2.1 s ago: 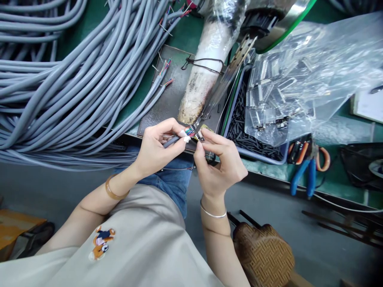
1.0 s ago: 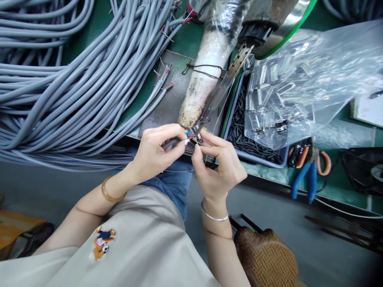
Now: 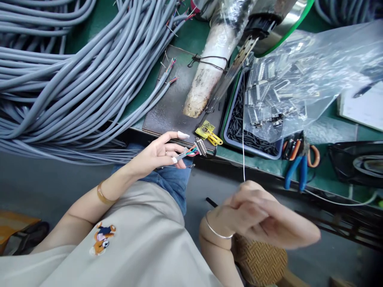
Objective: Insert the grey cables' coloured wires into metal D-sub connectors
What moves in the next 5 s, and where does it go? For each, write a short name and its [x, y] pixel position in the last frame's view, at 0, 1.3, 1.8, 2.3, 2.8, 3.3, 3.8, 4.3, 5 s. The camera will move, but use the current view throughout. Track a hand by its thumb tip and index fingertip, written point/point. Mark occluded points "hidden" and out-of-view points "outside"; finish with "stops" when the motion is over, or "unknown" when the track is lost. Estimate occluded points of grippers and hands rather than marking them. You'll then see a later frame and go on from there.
grey cable with coloured wires: [180, 157] [179, 159] [183, 164] [183, 166] [180, 151] [178, 148] [177, 141] [176, 134] [177, 135]
metal D-sub connector: [201, 147] [201, 161] [202, 169] [195, 169] [201, 147] [197, 144] [196, 130] [199, 126] [201, 126]
thin silver solder wire: hidden [245, 103] [219, 143] [222, 136] [224, 129] hidden hidden hidden hidden
left hand: [183, 162]/[186, 138] [195, 163]/[189, 159] [195, 170]/[194, 165] [195, 173]/[194, 160] [192, 154]/[185, 153] [193, 151]/[182, 150] [190, 137]/[186, 141] [189, 129]/[187, 132] [189, 129]/[187, 133]

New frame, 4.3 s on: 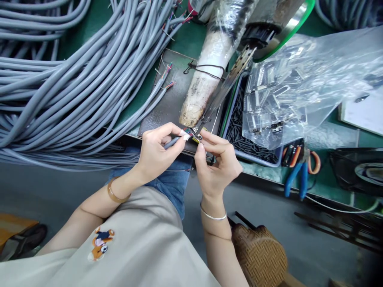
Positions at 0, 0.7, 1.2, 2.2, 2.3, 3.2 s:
grey cable with coloured wires: [171, 143] [172, 143] [170, 145] [166, 159] [166, 158] [170, 139]
metal D-sub connector: [196, 135] [197, 134] [193, 136] [189, 152] [188, 150] [197, 133]
left hand: [185, 137]/[183, 140] [185, 138]/[183, 141] [186, 139]/[182, 143] [180, 159]/[178, 159] [180, 157]/[178, 157] [187, 136]/[184, 138]
right hand: [197, 146]/[198, 149] [196, 143]/[197, 146] [193, 147]/[194, 153] [216, 178]/[221, 176] [227, 180]/[236, 173] [198, 144]/[196, 148]

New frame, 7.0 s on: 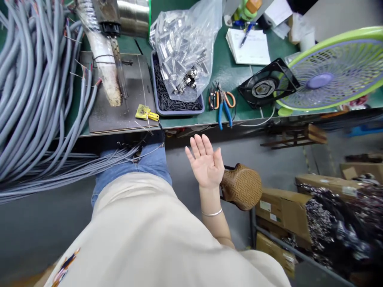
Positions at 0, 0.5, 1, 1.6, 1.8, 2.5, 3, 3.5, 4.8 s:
grey cable with coloured wires: hidden hidden hidden hidden hidden hidden hidden [35, 94] [127, 140]
right hand: [220, 147]/[204, 139] [168, 172]/[175, 179] [156, 210]/[169, 204] [180, 148]/[180, 152] [170, 147]/[172, 151] [158, 135]/[159, 143] [154, 132]/[152, 131] [148, 140]/[141, 141] [139, 133]/[141, 136]

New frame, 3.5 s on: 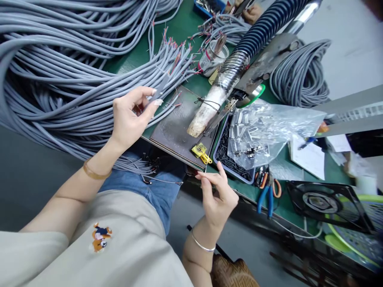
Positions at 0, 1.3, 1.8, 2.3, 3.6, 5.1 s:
grey cable with coloured wires: [157, 92] [181, 164] [180, 163] [178, 161] [179, 164] [175, 159]
left hand: [162, 103]/[160, 100] [204, 174]/[187, 170] [190, 166]/[188, 168] [194, 163]/[184, 168] [194, 172]/[183, 169] [187, 160]/[179, 164]
right hand: [202, 178]/[197, 176] [195, 166]/[193, 168] [195, 164]/[192, 168] [191, 161]/[188, 160] [193, 165]/[189, 166] [189, 162]/[188, 166]

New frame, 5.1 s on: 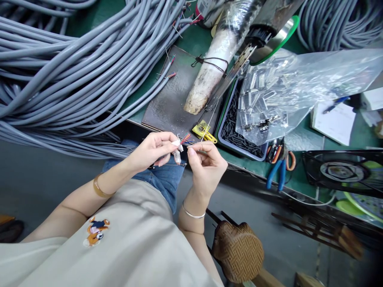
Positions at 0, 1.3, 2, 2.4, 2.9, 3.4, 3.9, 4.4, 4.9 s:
grey cable with coloured wires: [171, 145] [172, 146] [173, 147] [174, 150] [172, 147] [172, 151] [173, 151] [175, 152] [171, 152]
left hand: [185, 145]/[177, 150] [191, 149]/[179, 150] [186, 147]/[184, 154] [189, 150]/[185, 158] [191, 152]/[181, 154] [189, 155]/[184, 157] [193, 157]/[183, 159] [191, 159]/[183, 151] [182, 154]/[180, 154]
right hand: [188, 147]/[188, 151] [194, 147]/[191, 149] [201, 146]/[199, 149] [190, 147]/[189, 148] [188, 149]/[186, 148] [188, 150]/[188, 151] [185, 152]/[187, 154] [187, 150]/[187, 152] [187, 152]/[185, 155]

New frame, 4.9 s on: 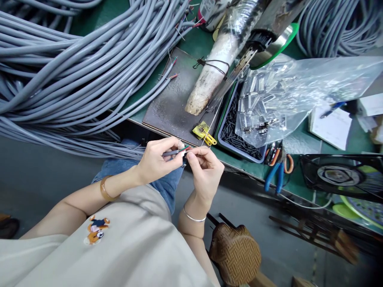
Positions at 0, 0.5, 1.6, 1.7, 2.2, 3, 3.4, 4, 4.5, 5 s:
grey cable with coloured wires: [172, 152] [171, 152] [165, 139] [167, 139] [172, 144] [174, 145] [177, 138] [180, 129] [183, 126] [183, 129]
metal D-sub connector: hidden hidden hidden hidden [273, 137] [211, 147] [197, 137] [201, 131] [203, 128] [200, 130]
left hand: [182, 154]/[181, 154] [184, 154]/[179, 155] [179, 134]/[171, 134] [179, 134]/[171, 134] [187, 143]/[177, 141] [192, 150]/[180, 147] [191, 139]/[183, 139] [197, 130]/[185, 131] [200, 125]/[187, 129] [198, 130]/[187, 131]
right hand: [187, 152]/[186, 156] [187, 152]/[184, 151] [252, 128]/[250, 131] [243, 124]/[242, 128] [273, 141]/[274, 147] [221, 150]/[224, 156] [204, 147]/[203, 148] [200, 137]/[199, 140] [202, 134]/[200, 136] [202, 137]/[201, 143]

